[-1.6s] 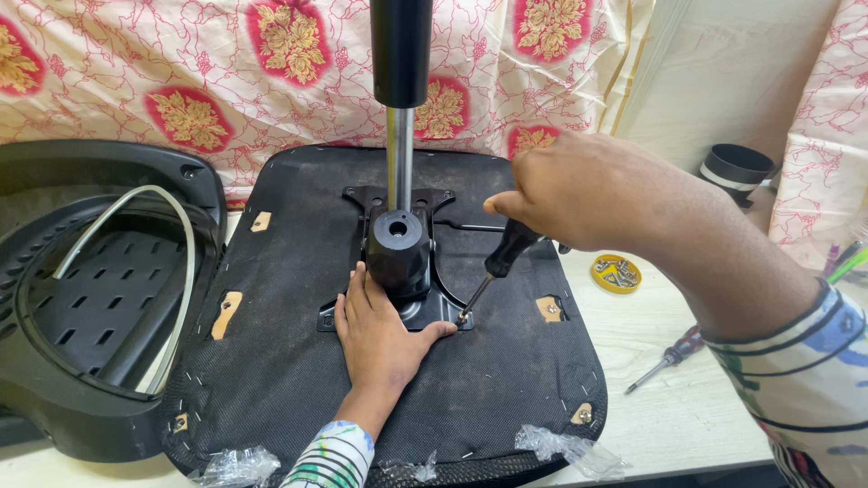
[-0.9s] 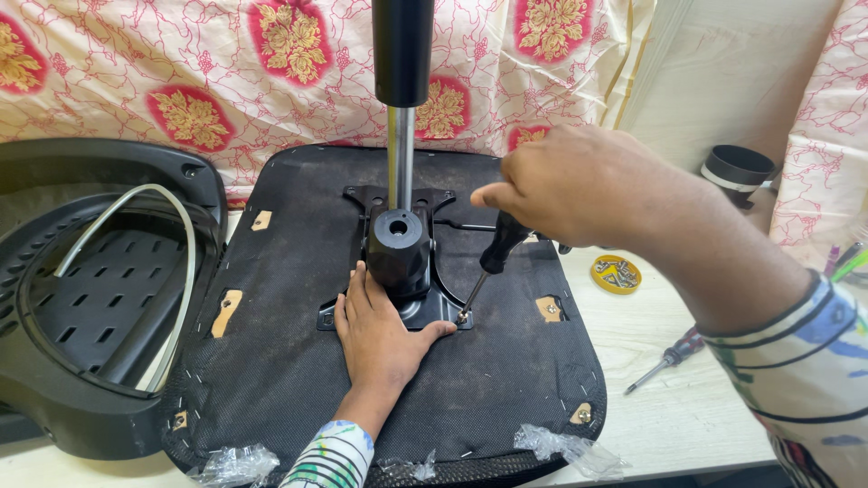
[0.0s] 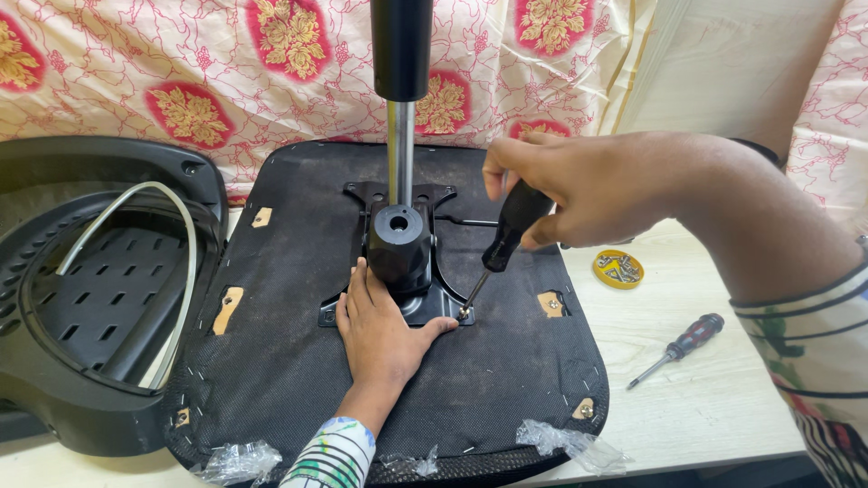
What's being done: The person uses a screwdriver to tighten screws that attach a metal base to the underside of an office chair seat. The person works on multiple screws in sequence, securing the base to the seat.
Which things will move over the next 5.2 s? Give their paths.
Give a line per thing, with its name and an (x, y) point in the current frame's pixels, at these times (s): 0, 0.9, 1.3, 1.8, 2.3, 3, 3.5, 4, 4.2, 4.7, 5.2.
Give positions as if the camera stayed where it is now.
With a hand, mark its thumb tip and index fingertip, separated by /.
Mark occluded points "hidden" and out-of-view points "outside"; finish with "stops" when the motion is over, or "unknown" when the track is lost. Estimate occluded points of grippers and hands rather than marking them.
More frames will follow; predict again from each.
right hand: (519, 250)/(503, 193) (505, 255)/(488, 220) (505, 216)/(531, 201) (528, 237)/(523, 204) (498, 236)/(496, 159) (501, 224)/(522, 176) (505, 206)/(538, 188) (528, 234)/(521, 187) (512, 211)/(537, 188) (529, 244)/(522, 194) (529, 237)/(519, 182)

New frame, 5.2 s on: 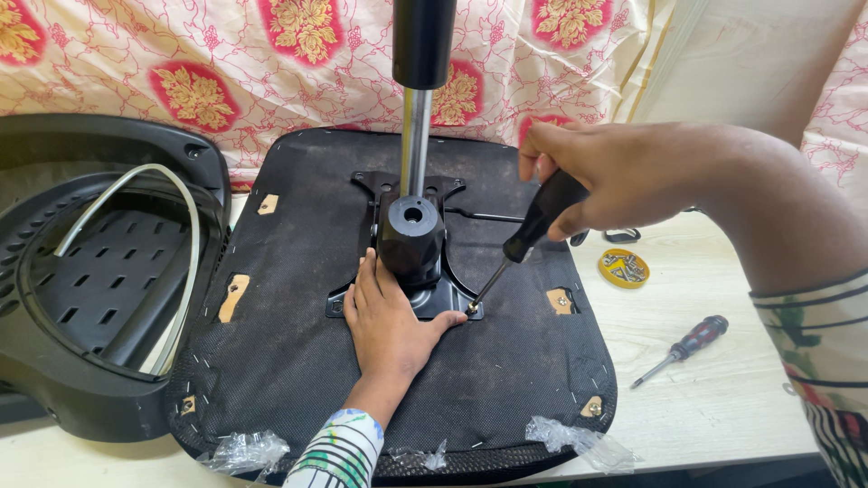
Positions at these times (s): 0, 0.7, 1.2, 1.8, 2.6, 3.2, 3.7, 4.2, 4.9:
black-handled screwdriver: (526, 237) (522, 233) (521, 235) (520, 235) (526, 233) (515, 224) (509, 223) (511, 222) (520, 230)
left hand: (465, 318)/(376, 248) (465, 318)/(375, 249) (465, 318)/(375, 248) (463, 318)/(374, 248) (476, 323)/(460, 270) (481, 332)/(469, 298) stops
right hand: (547, 234)/(537, 178) (526, 228)/(517, 175) (517, 192)/(562, 195) (517, 213)/(547, 186) (528, 212)/(559, 180) (524, 205)/(546, 163) (520, 192)/(531, 134) (528, 185)/(540, 150) (529, 196)/(569, 180)

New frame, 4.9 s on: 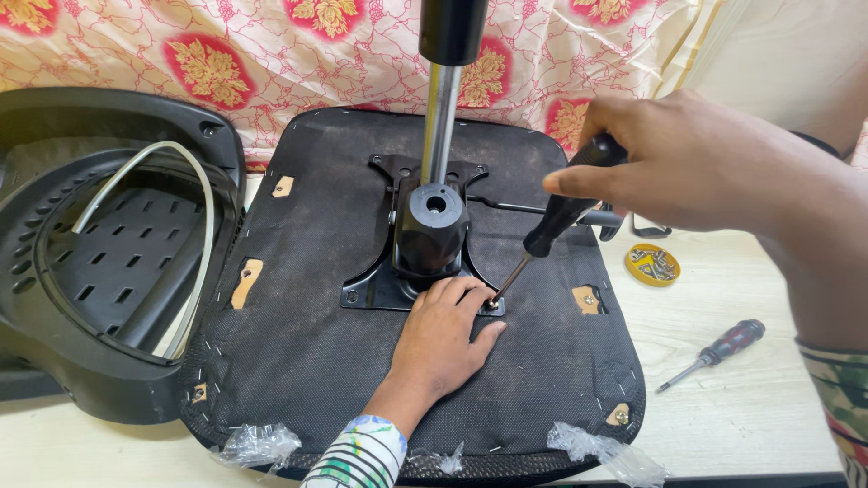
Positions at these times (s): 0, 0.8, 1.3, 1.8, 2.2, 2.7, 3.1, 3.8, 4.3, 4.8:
right hand: (564, 187)/(607, 170) (566, 178)/(610, 166) (579, 161)/(637, 170) (587, 171)/(608, 155) (575, 174)/(575, 144) (579, 175)/(593, 157) (582, 165)/(602, 160) (577, 165)/(631, 172) (590, 184)/(623, 177) (612, 188)/(588, 160)

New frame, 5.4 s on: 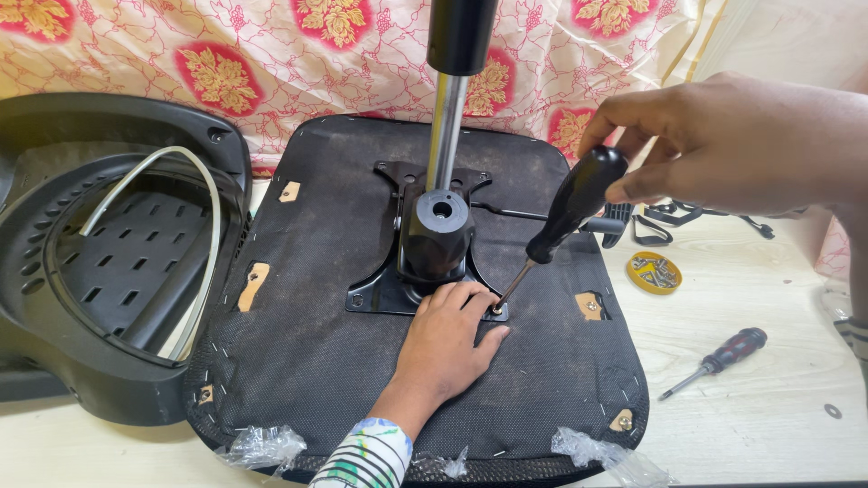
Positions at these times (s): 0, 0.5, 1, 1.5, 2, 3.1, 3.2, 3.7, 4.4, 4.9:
right hand: (609, 192)/(606, 149) (598, 198)/(567, 168) (563, 199)/(573, 167) (550, 181)/(608, 187) (562, 176)/(610, 182) (569, 200)/(578, 177) (556, 188)/(604, 180) (576, 197)/(570, 183) (561, 195)/(573, 181) (591, 226)/(563, 193)

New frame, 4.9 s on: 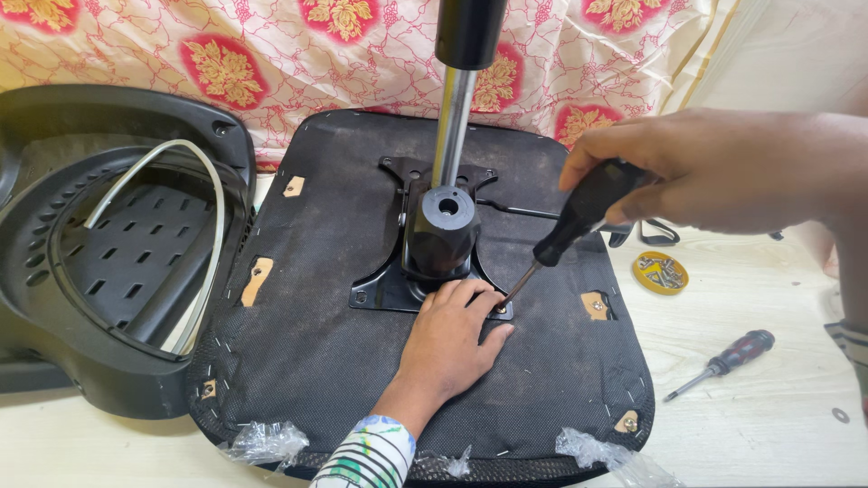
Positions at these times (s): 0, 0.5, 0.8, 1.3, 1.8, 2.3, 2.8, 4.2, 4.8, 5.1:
black-handled screwdriver: (566, 233) (574, 241) (556, 232) (561, 224) (564, 225) (546, 224) (556, 225) (546, 228) (543, 227) (556, 230)
right hand: (600, 224)/(572, 191) (579, 213)/(608, 201) (605, 195)/(590, 181) (594, 188)/(584, 165) (587, 178)/(612, 173) (569, 189)/(570, 166) (561, 176)/(615, 171) (544, 220)/(566, 175) (528, 185)/(582, 174) (551, 219)/(580, 163)

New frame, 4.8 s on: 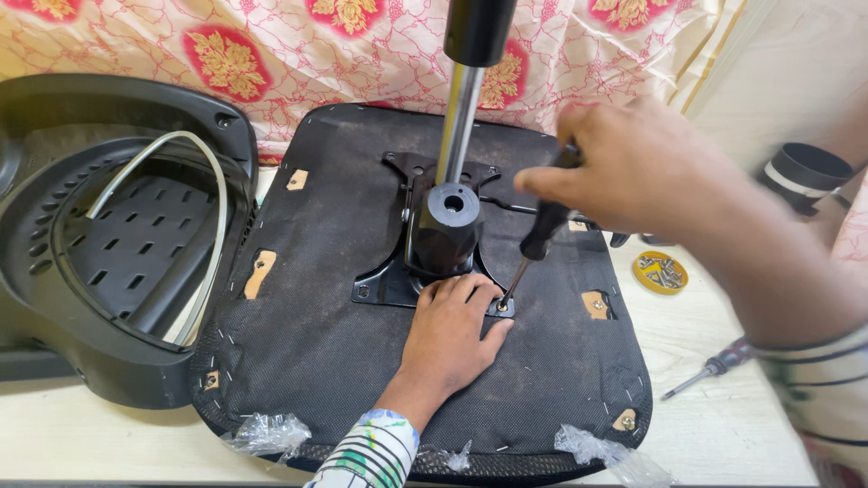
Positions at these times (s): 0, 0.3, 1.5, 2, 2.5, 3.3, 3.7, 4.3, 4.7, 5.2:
black-handled screwdriver: (545, 226) (557, 230) (551, 226) (551, 219) (546, 220) (572, 223) (548, 229) (551, 223) (555, 225) (560, 223)
right hand: (531, 185)/(585, 175) (553, 219)/(583, 163) (545, 182)/(561, 161) (571, 169)/(574, 149) (557, 180)/(583, 158) (577, 134)/(589, 128) (553, 145)/(562, 154) (578, 144)/(589, 146) (562, 148)/(570, 157) (582, 115)/(586, 149)

